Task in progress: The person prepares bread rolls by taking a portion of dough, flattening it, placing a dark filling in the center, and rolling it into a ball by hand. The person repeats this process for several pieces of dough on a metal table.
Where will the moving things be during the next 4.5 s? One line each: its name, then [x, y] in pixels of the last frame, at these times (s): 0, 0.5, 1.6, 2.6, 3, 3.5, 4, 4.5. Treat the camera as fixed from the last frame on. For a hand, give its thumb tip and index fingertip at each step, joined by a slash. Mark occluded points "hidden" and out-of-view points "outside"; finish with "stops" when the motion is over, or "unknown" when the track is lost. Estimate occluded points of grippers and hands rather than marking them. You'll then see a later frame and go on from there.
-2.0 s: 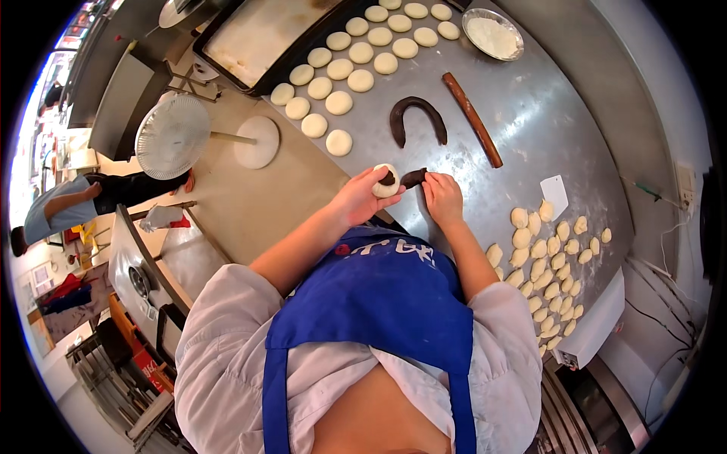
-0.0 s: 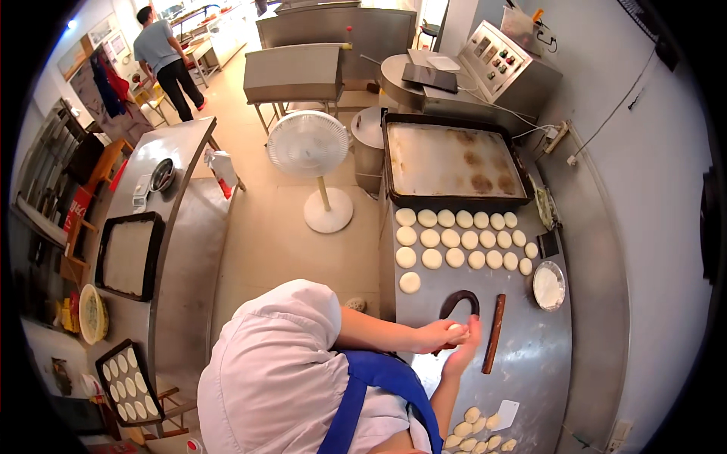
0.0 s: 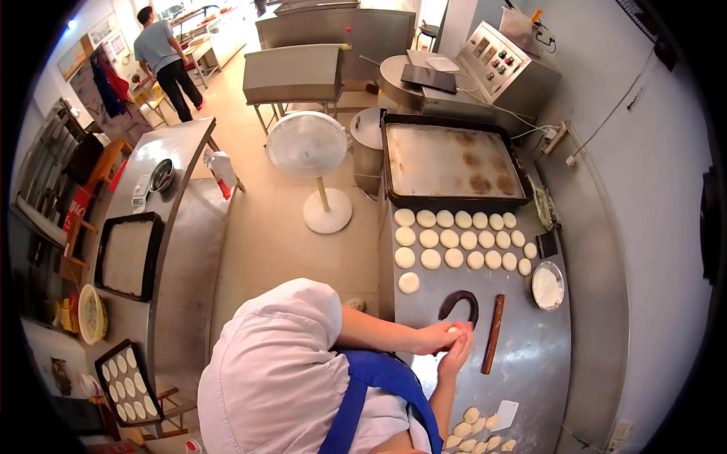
pale dough portion with dark filling: [453, 331] [460, 379] hidden hidden hidden [415, 323] stops
left hand: [464, 331]/[466, 342] [447, 332]/[441, 341] [438, 306]/[452, 321] [434, 332]/[441, 300] [436, 332]/[450, 301] [409, 329]/[411, 313] [434, 323]/[437, 308] [406, 325]/[408, 313]
right hand: [471, 339]/[465, 326] [469, 375]/[471, 372] [445, 322]/[447, 309] [465, 365]/[470, 358] [464, 367]/[467, 361] [461, 360]/[462, 356] [458, 365]/[458, 362] [449, 373]/[452, 371]

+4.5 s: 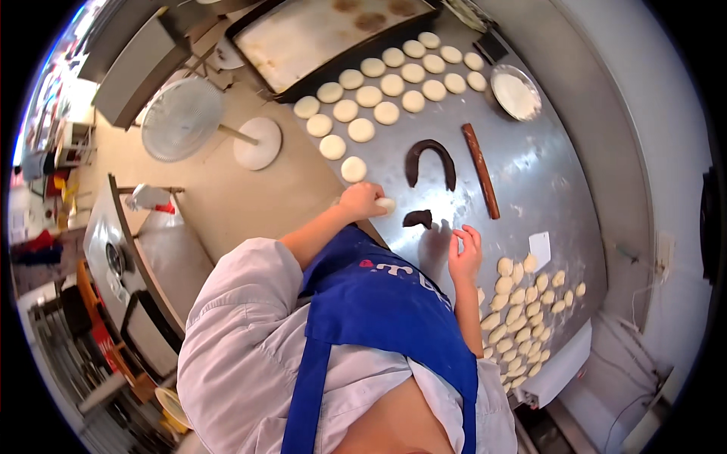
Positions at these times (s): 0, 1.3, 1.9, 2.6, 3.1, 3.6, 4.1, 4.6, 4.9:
pale dough portion with dark filling: [385, 205] [378, 153] stops
pale dough portion: [505, 267] [515, 272] [472, 202] [462, 191] hidden hidden hidden [395, 236] [400, 234]
left hand: [382, 211]/[378, 196] [393, 222]/[399, 210] [453, 208]/[451, 209] [464, 200]/[468, 199] [460, 188]/[466, 188] [449, 187]/[461, 192] [412, 208]/[425, 216] [405, 241]/[408, 223] [407, 251]/[422, 217]
right hand: [456, 238]/[458, 234] [506, 272]/[516, 270] [465, 208]/[472, 208] [469, 193]/[473, 173] [463, 193]/[461, 178] [458, 187]/[450, 168] [413, 212]/[409, 216] [420, 230]/[429, 208] [424, 225]/[429, 222]

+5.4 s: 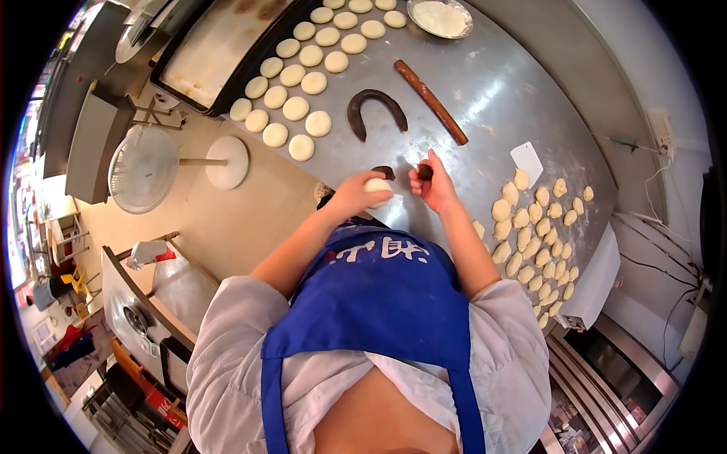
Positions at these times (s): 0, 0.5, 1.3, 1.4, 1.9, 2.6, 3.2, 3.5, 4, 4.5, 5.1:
pale dough portion: [377, 187] [361, 175] [372, 169] [373, 175] [354, 189] hidden hidden hidden [370, 141] hidden hidden
small lump of dark filling: [425, 171] [424, 168] [378, 172] [374, 174] [359, 187] hidden hidden hidden hidden hidden hidden
left hand: [386, 198]/[381, 177] [363, 164]/[373, 163] [373, 157]/[388, 156] [374, 162]/[386, 161] [353, 178]/[362, 177] [371, 154]/[374, 141] [354, 140]/[369, 131] [368, 128]/[370, 118] [373, 133]/[391, 129] [363, 127]/[381, 131] [344, 157]/[366, 158]
right hand: [424, 155]/[416, 170] [428, 146]/[424, 158] [387, 177]/[388, 165] [385, 179]/[386, 170] [387, 179]/[387, 167] [353, 158]/[346, 148] [354, 139]/[352, 143] [378, 120]/[376, 136] [383, 126]/[373, 100] [361, 139]/[354, 127] [353, 168]/[348, 151]

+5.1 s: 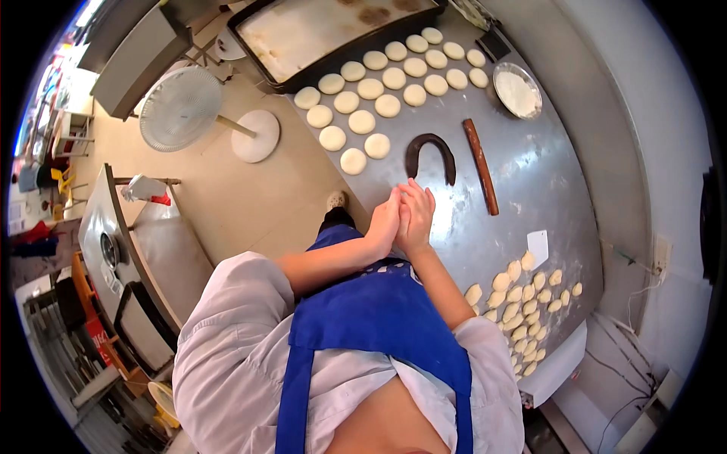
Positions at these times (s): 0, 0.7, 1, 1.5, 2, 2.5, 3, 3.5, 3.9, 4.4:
pale dough portion: hidden hidden hidden [380, 192] [396, 135] [402, 132] stops
long curved rope of dark filling: [432, 138] [432, 138] [432, 138] [430, 143] [433, 169] stops
white plastic dough scraper: [537, 247] [537, 247] [537, 247] [537, 247] [537, 247] [537, 247] [537, 247] [537, 243] [502, 243] [530, 251]
pale dough portion: [528, 261] [528, 261] [528, 261] [528, 261] [528, 261] [524, 259] [524, 257] [515, 255] [492, 251] [501, 254]
pale dough portion: [515, 270] [515, 270] [515, 270] [515, 270] [515, 270] [515, 270] [515, 270] [515, 270] [490, 267] [474, 257]
left hand: [393, 188]/[410, 196] [412, 197]/[413, 158] [414, 194]/[418, 157] [379, 201]/[377, 181] [395, 136]/[384, 125] [390, 174]/[394, 156] [400, 213]/[408, 199] [388, 236]/[396, 224] [395, 243]/[403, 230] [414, 246]/[418, 236]
right hand: [399, 202]/[400, 185] [468, 229]/[475, 220] [460, 223]/[468, 216] [444, 179]/[452, 172] [452, 245]/[466, 235] [518, 259]/[527, 266] [527, 255]/[535, 260] [533, 244]/[544, 241] [505, 248]/[507, 243] [487, 284]/[500, 280]

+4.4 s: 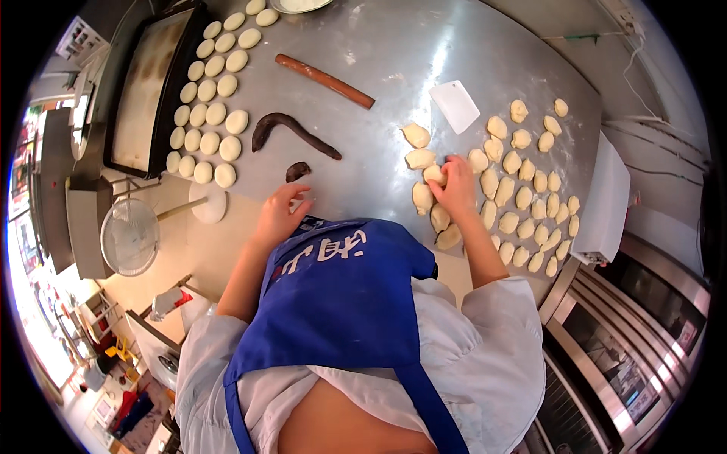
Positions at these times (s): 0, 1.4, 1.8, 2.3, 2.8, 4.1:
long curved rope of dark filling: [287, 121] [281, 120] [280, 122] [249, 133] [249, 133] [287, 119]
pale dough portion: [434, 175] [290, 191] [249, 188] hidden hidden [241, 209]
left hand: [309, 201]/[308, 189] [302, 196]/[301, 169] [265, 170]/[281, 164] [258, 169]/[277, 155] [257, 162]/[275, 148] [261, 176]/[268, 174]
right hand: [434, 174]/[443, 160] [313, 157]/[325, 166] [304, 158]/[307, 148] [261, 172]/[254, 166] [264, 152]/[257, 154] [329, 131]/[323, 133]

